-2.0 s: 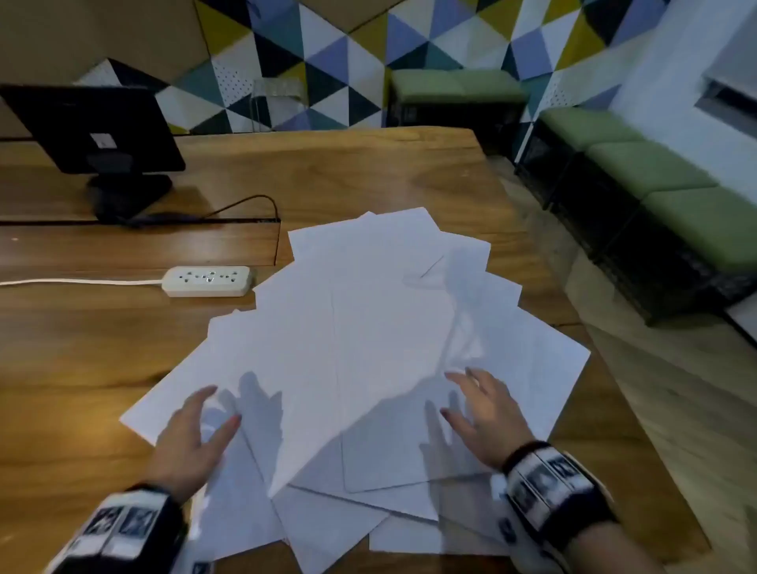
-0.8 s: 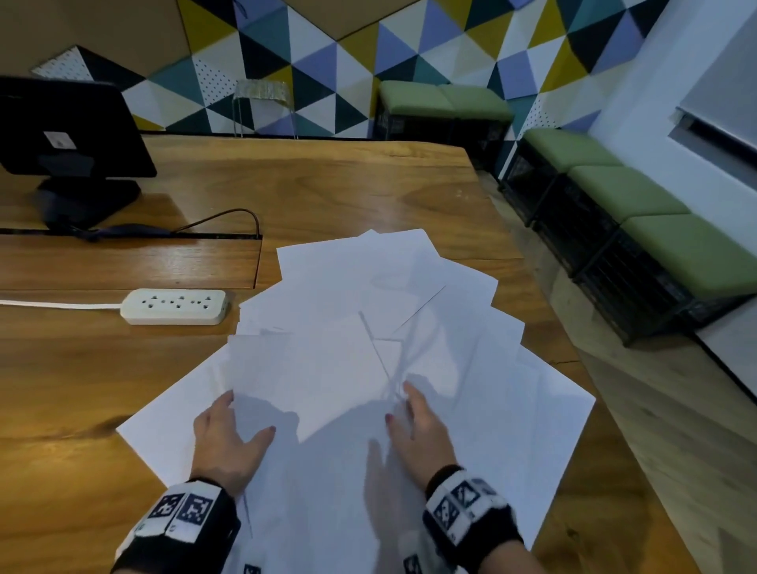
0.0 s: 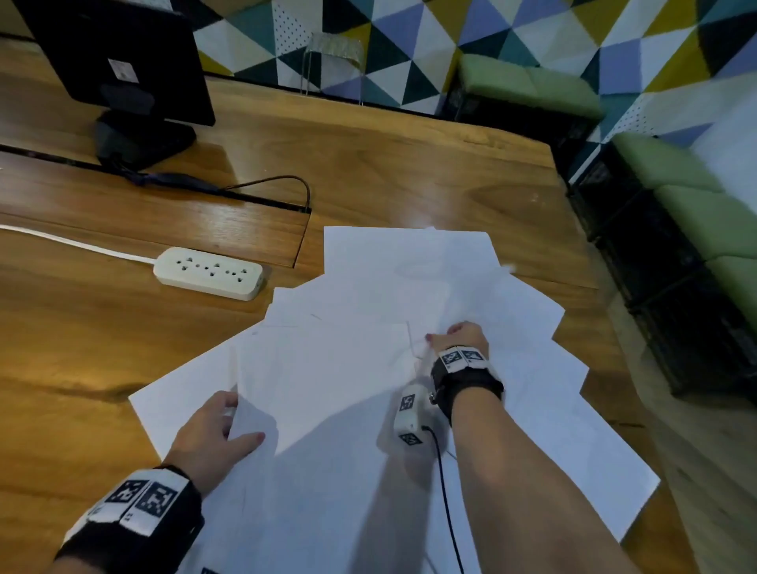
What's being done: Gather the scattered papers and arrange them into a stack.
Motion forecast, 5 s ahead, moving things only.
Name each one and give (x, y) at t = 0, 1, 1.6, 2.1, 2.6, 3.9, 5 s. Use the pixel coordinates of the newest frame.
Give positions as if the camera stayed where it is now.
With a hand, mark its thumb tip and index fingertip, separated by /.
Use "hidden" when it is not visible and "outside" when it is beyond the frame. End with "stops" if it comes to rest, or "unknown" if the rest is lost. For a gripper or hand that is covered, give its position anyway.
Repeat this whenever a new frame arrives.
stack of white paper sheets: (367, 420) (374, 455) (378, 454) (389, 464) (409, 467) (398, 460) (364, 421)
left hand: (263, 436)/(245, 409) (274, 449)/(262, 407) (297, 438)/(286, 402) (309, 444)/(304, 406) (341, 448)/(342, 403) (265, 429)/(278, 411) (252, 433)/(255, 428)
right hand: (430, 333)/(448, 332) (470, 411)/(509, 393) (481, 496)/(477, 430) (536, 480)/(568, 470) (512, 476)/(509, 464) (475, 488)/(478, 476) (482, 402)/(487, 379)

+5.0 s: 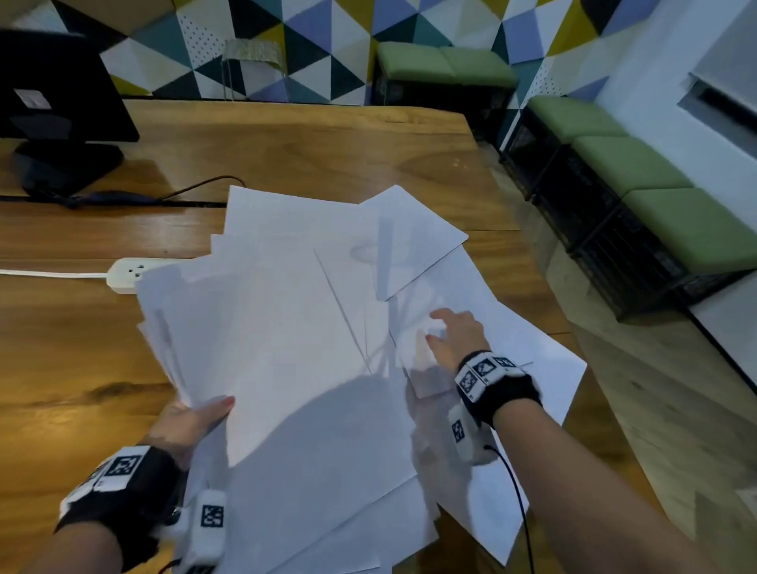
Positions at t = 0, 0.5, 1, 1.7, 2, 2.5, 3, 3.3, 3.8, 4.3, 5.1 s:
stack of white paper sheets: (331, 373) (316, 362) (359, 390) (338, 377) (358, 394) (372, 420) (368, 420) (365, 416) (367, 398) (374, 411) (371, 430)
left hand: (231, 403)/(233, 398) (215, 385)/(216, 375) (260, 380)/(256, 384) (233, 372)/(239, 375) (269, 371)/(276, 372) (289, 372)/(279, 371) (291, 377)/(281, 372) (306, 386)/(299, 369) (264, 313)/(255, 280) (268, 408)/(270, 397) (297, 437)/(310, 428)
right hand: (429, 335)/(431, 318) (375, 327)/(373, 320) (490, 385)/(538, 359) (460, 369)/(496, 356) (477, 362)/(506, 343) (517, 413)/(564, 403) (487, 414)/(507, 412) (438, 381)/(452, 408) (439, 419)/(449, 395) (456, 433)/(458, 413) (432, 421)/(435, 403)

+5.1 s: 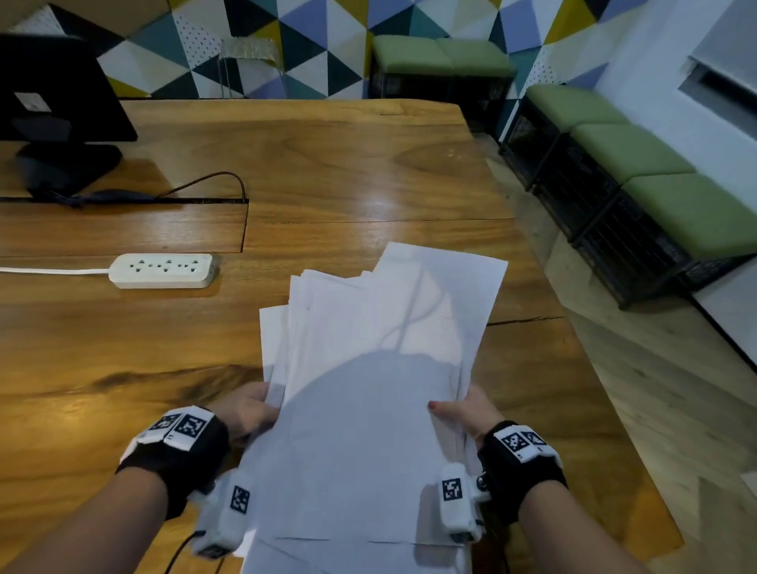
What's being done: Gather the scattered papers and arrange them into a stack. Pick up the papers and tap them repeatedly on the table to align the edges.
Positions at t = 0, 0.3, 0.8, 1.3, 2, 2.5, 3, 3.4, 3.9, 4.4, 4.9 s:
stack of white paper sheets: (367, 414) (365, 412) (368, 407) (365, 408) (355, 390) (389, 132) (401, 166) (376, 232) (383, 233) (378, 267) (371, 288)
left hand: (295, 421)/(307, 412) (274, 374)/(261, 369) (311, 350)/(302, 369) (271, 350)/(274, 364) (300, 372)/(292, 365) (302, 237)/(294, 210) (282, 252)/(273, 227) (324, 257)/(307, 232) (306, 236)/(288, 185) (275, 223)/(143, 75) (274, 230)/(253, 133)
right hand: (427, 404)/(430, 388) (429, 400)/(433, 385) (416, 405)/(426, 395) (438, 385)/(437, 379) (395, 380)/(399, 368) (455, 261)/(458, 237) (453, 273)/(467, 223) (426, 259)/(452, 200) (448, 263)/(470, 229) (457, 225)/(639, 114) (455, 254)/(500, 161)

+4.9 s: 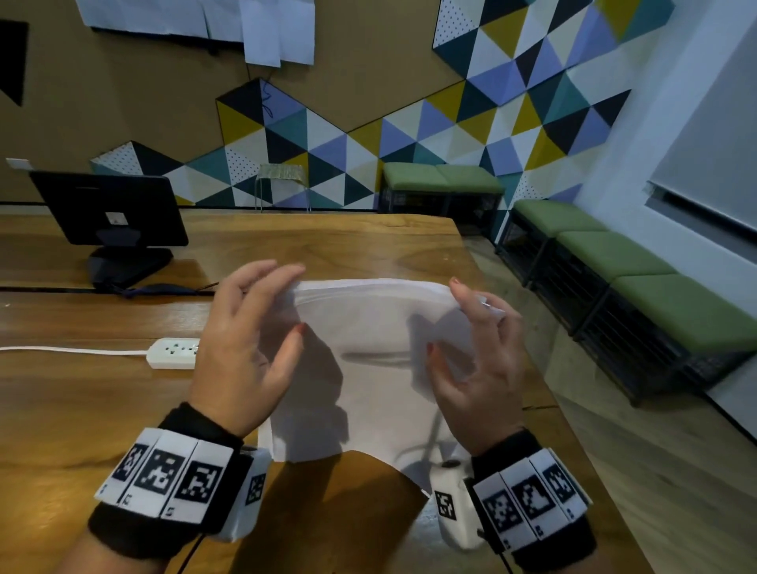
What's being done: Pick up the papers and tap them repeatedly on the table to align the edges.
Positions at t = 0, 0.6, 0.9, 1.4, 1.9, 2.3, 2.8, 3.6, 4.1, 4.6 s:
stack of white paper sheets: (369, 367) (371, 353) (377, 343) (370, 373) (352, 354) (349, 331) (362, 394) stops
left hand: (303, 324)/(296, 262) (318, 350)/(301, 329) (313, 340)/(313, 337) (320, 389)/(314, 376) (304, 368)/(301, 375) (312, 370)/(312, 372) (279, 372)/(274, 373) (276, 382)/(254, 351) (227, 331)/(235, 330) (250, 333)/(242, 327)
right hand: (432, 343)/(458, 281) (433, 357)/(442, 347) (425, 367)/(437, 353) (417, 385)/(433, 371) (409, 397)/(467, 354) (436, 404)/(443, 382) (452, 394)/(457, 387) (442, 391)/(475, 368) (493, 341)/(493, 344) (485, 338)/(487, 344)

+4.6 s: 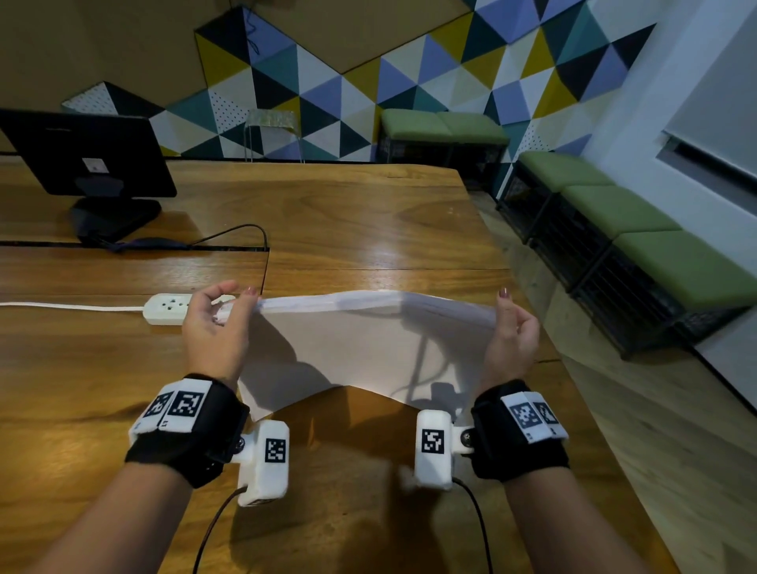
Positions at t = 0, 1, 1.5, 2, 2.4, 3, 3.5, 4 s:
left hand: (252, 286)/(242, 280) (284, 321)/(262, 292) (246, 285)/(244, 286) (260, 281)/(247, 281) (285, 343)/(264, 297) (275, 335)/(273, 324) (270, 357)/(256, 309) (243, 291)/(226, 282)
right hand: (500, 292)/(500, 298) (491, 291)/(489, 299) (492, 304)/(486, 309) (490, 311)/(483, 305) (452, 336)/(477, 302) (451, 354)/(461, 326) (451, 359)/(467, 322) (477, 307)/(476, 302)

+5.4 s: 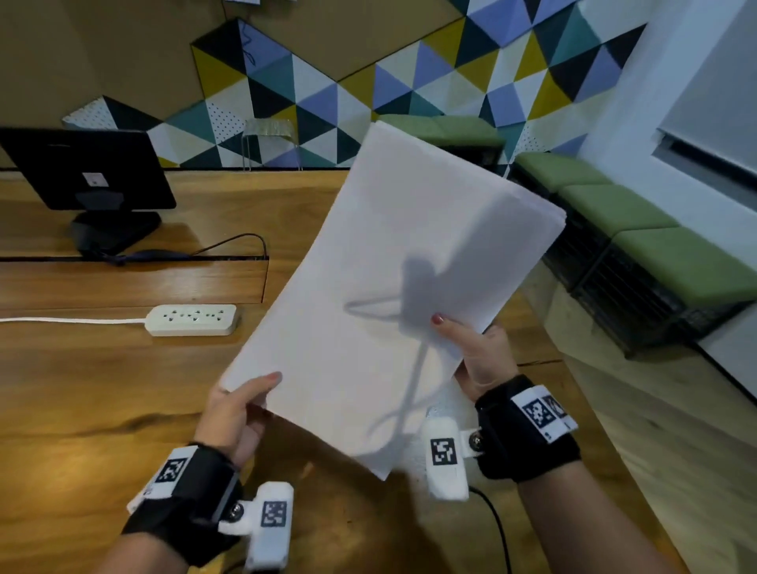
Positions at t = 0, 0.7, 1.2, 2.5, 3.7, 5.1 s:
stack of white paper sheets: (393, 296) (372, 303) (363, 320) (364, 331) (355, 393) (348, 372)
left hand: (280, 373)/(271, 344) (311, 322)/(310, 331) (319, 346)/(313, 346) (318, 357)/(315, 339) (318, 417)/(311, 404) (300, 385)/(281, 374)
right hand: (432, 322)/(437, 302) (421, 322)/(428, 316) (409, 345)/(414, 337) (406, 356)/(417, 345) (391, 420)/(401, 418) (404, 386)/(410, 384)

